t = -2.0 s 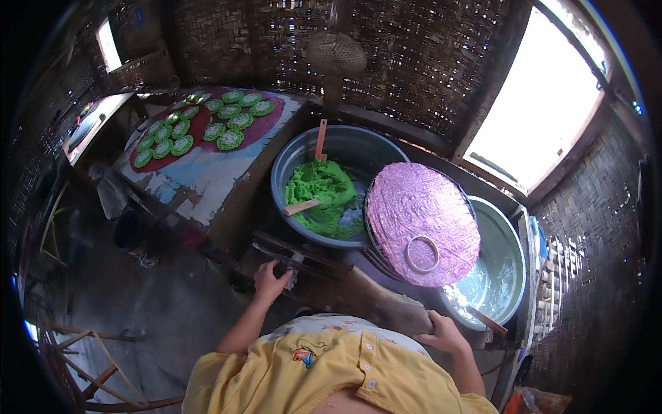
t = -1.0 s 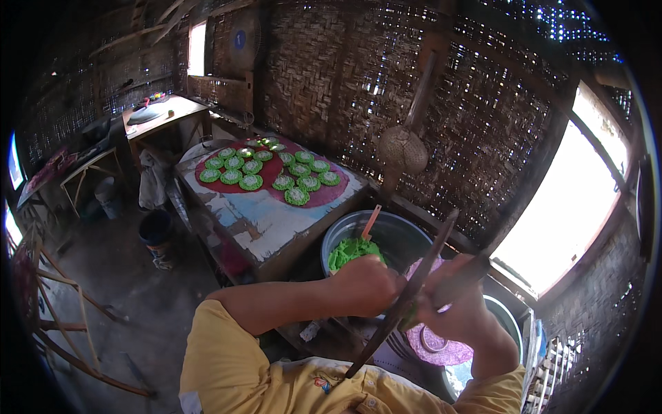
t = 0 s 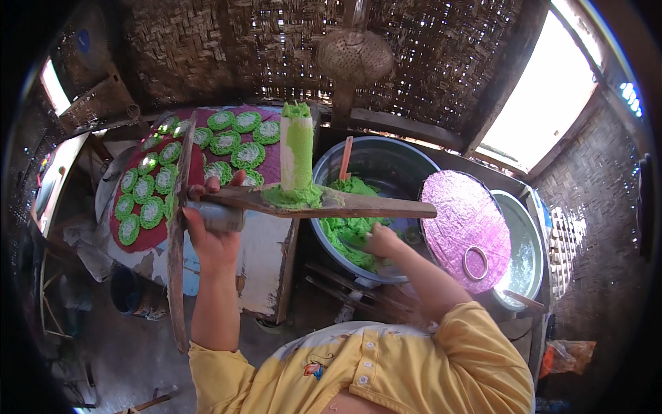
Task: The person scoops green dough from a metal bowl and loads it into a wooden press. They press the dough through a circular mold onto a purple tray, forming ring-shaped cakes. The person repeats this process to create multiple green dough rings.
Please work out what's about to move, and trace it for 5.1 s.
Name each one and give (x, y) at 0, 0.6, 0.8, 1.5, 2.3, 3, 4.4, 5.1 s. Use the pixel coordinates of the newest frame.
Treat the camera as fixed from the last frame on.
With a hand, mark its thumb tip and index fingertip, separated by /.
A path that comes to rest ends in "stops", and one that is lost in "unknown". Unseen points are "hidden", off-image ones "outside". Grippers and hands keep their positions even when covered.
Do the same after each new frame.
wooden press handle with metal cylinder: (186, 217) (183, 220) (184, 222) (294, 252) (390, 270) (386, 255) (341, 227) (229, 262)
wooden press handle with plunger: (300, 197) (300, 205) (300, 209) (330, 295) (376, 296) (370, 293) (381, 282) (342, 297)
wooden dough spatula: (357, 238) (377, 231) (386, 228) (433, 211) (482, 267) (438, 238) (403, 254) (385, 210)
left hand: (181, 217)/(199, 190) (183, 238)/(202, 202) (200, 220)/(203, 197) (315, 254)/(310, 219) (401, 265)/(400, 235) (392, 255)/(380, 225) (350, 226)/(346, 202) (280, 265)/(260, 242)
right hand: (364, 244)/(371, 238) (386, 254)/(385, 246) (377, 246)/(377, 245) (477, 257)/(453, 249) (478, 282)/(480, 273) (459, 249)/(465, 234) (443, 275)/(452, 267) (409, 237)/(405, 226)

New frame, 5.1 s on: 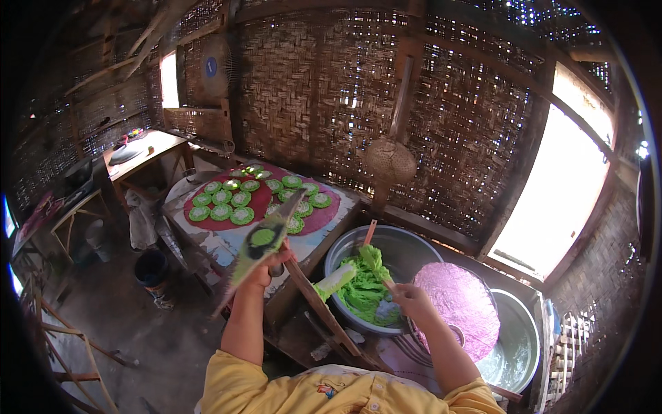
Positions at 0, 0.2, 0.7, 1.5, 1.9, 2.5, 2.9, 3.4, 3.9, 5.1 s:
wooden press handle with metal cylinder: (263, 240) (260, 234) (368, 300) (439, 327) (477, 331) (478, 329) (467, 316) (471, 327) (435, 303) (405, 307)
wooden press handle with plunger: (319, 300) (337, 298) (452, 310) (473, 326) (515, 313) (501, 315) (485, 306) (486, 318) (454, 299) (385, 288)
wooden dough spatula: (385, 279) (381, 279) (371, 278) (354, 277) stops
circular ring mold: (453, 336) (453, 336) (453, 336) (453, 336) (453, 336) (453, 336) (453, 336) (453, 336) (453, 336) (431, 319)
left hand: (289, 255)/(285, 241) (275, 252)/(281, 239) (384, 325)/(396, 292) (444, 345)/(444, 328) (475, 273)/(494, 218) (453, 256)/(469, 260) (437, 243)/(452, 248) (440, 262)/(453, 269) (448, 314)/(444, 293) (423, 286)/(418, 268)
right hand: (393, 296)/(394, 291) (380, 281)/(358, 283) (455, 327)/(461, 274) (456, 358)/(480, 312) (533, 351)/(475, 367) (523, 339)/(490, 352) (504, 336)/(484, 345) (505, 347)/(491, 357) (488, 321)/(469, 308) (448, 312)/(449, 314)

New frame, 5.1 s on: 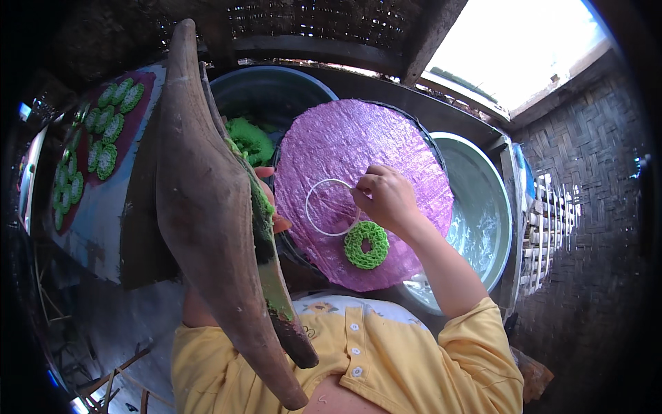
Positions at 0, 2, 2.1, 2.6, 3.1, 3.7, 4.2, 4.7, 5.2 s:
wooden press handle with metal cylinder: (261, 228) (363, 206) (352, 213) (312, 150) (206, 217) (203, 233) (193, 233) (302, 176) (218, 222)
wooden press handle with plunger: (212, 212) (383, 193) (370, 200) (333, 137) (173, 220) (167, 228) (160, 232) (298, 174) (344, 321)
circular ring mold: (332, 207) (334, 212) (334, 212) (334, 212) (336, 208) (337, 206) (322, 159) (319, 161) (315, 162)
left hand: (278, 181)/(273, 138) (255, 94)/(298, 86) (242, 104)/(286, 96) (339, 158)/(331, 116) (180, 199)/(191, 176) (171, 205)/(188, 186) (154, 201)/(186, 190) (302, 202)/(288, 191) (193, 236)/(184, 211)
right hand: (359, 191)/(363, 191) (430, 216)/(422, 223) (419, 227)/(411, 235) (376, 188)/(357, 182) (359, 195)/(364, 193) (361, 187)/(363, 187) (347, 147)/(351, 148) (259, 163)/(286, 90) (326, 238)/(288, 29)

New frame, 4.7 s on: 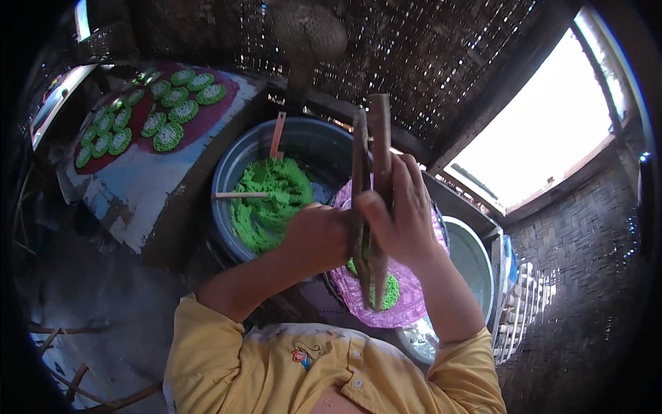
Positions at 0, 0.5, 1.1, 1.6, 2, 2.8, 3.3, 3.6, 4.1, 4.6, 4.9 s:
wooden press handle with metal cylinder: (359, 223) (306, 233) (83, 149) (96, 144) (90, 143) (72, 174) (236, 256) (261, 257) (208, 209) (241, 240) (241, 234)
wooden press handle with plunger: (381, 217) (431, 288) (170, 127) (170, 145) (164, 151) (129, 198) (209, 271) (234, 269) (221, 277) (217, 276) (242, 320)
wooden dough spatula: (252, 195) (252, 195) (252, 195) (309, 238) (307, 226) (300, 185) (343, 268) (312, 265) (374, 267) (349, 242) (342, 253)
left hand: (354, 242)/(345, 231) (274, 237)/(274, 215) (85, 143)/(101, 117) (92, 151)/(110, 128) (88, 155)/(104, 130) (89, 177)/(104, 147) (242, 259)/(256, 219) (267, 263)/(275, 225) (230, 224)/(233, 174) (245, 240)/(244, 205) (252, 240)/(255, 202)
right hand: (359, 202)/(386, 161) (443, 236)/(457, 158) (233, 159)/(243, 143) (317, 256)/(323, 249) (303, 252)/(306, 247) (324, 225)/(307, 230) (380, 298)/(384, 253) (339, 290)/(340, 249) (450, 315)/(463, 276) (379, 270)/(395, 259) (264, 291)/(273, 267)

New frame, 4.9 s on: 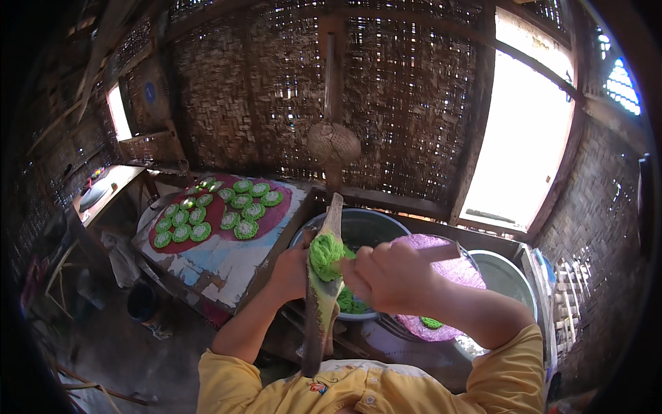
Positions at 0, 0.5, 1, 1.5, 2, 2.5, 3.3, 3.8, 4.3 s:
wooden press handle with metal cylinder: (324, 274) (337, 265) (315, 259) (299, 254) (213, 238) (329, 285) (388, 303) (435, 267) (422, 253)
wooden press handle with plunger: (327, 336) (334, 316) (340, 297) (324, 297) (294, 286) (411, 272) (421, 283) (466, 237) (440, 238)
wooden dough spatula: (388, 261) (348, 230) (366, 258) (350, 263) hidden hidden (323, 284) stops
left hand: (332, 276)/(330, 254) (337, 263)/(331, 235) (321, 249)/(323, 231) (293, 238)/(302, 233) (235, 255)/(230, 239) (345, 294)/(352, 270) (399, 311)/(391, 297) (414, 198)/(427, 149) (373, 193)/(389, 195)
right hand: (350, 277)/(354, 260) (372, 253)/(372, 245) (382, 271)/(383, 264) (369, 270)/(366, 264) (353, 267)/(315, 284) (420, 290)/(410, 238) (430, 330)/(429, 278) (492, 272)/(442, 293) (470, 257)/(447, 272)

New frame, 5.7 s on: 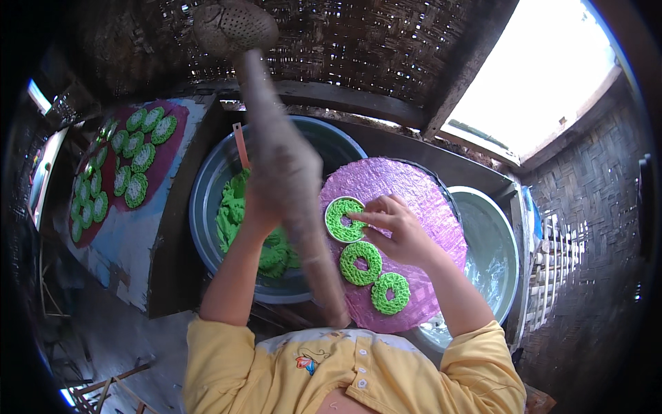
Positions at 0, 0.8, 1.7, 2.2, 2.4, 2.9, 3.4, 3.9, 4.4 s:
wooden press handle with metal cylinder: (264, 186) (201, 269) (208, 265) (211, 271) (210, 273) (183, 283) (195, 292) (195, 301) (306, 259)
wooden press handle with plunger: (290, 181) (169, 263) (172, 264) (175, 268) (176, 271) (151, 285) (156, 296) (157, 309) (340, 260)
circular ring mold: (346, 219) (346, 219) (346, 219) (345, 218) (346, 215) (411, 237) (415, 271) (405, 281) (405, 281)
round purple tray: (391, 243) (391, 243) (391, 243) (391, 243) (391, 243) (391, 243) (391, 243) (383, 247) (395, 269)
left hand: (305, 185)/(289, 151) (222, 248)/(209, 246) (224, 252)/(210, 250) (225, 252)/(210, 247) (225, 257)/(211, 249) (216, 276)/(198, 253) (229, 291)/(212, 252) (240, 297)/(223, 275) (311, 257)/(325, 239)
right hand: (363, 239)/(352, 213) (376, 235)/(364, 230) (372, 231)/(366, 230) (369, 212)/(375, 211) (370, 210)/(374, 210) (438, 237)/(440, 238) (441, 269)/(446, 269) (453, 253)/(451, 253) (416, 340)/(397, 318)

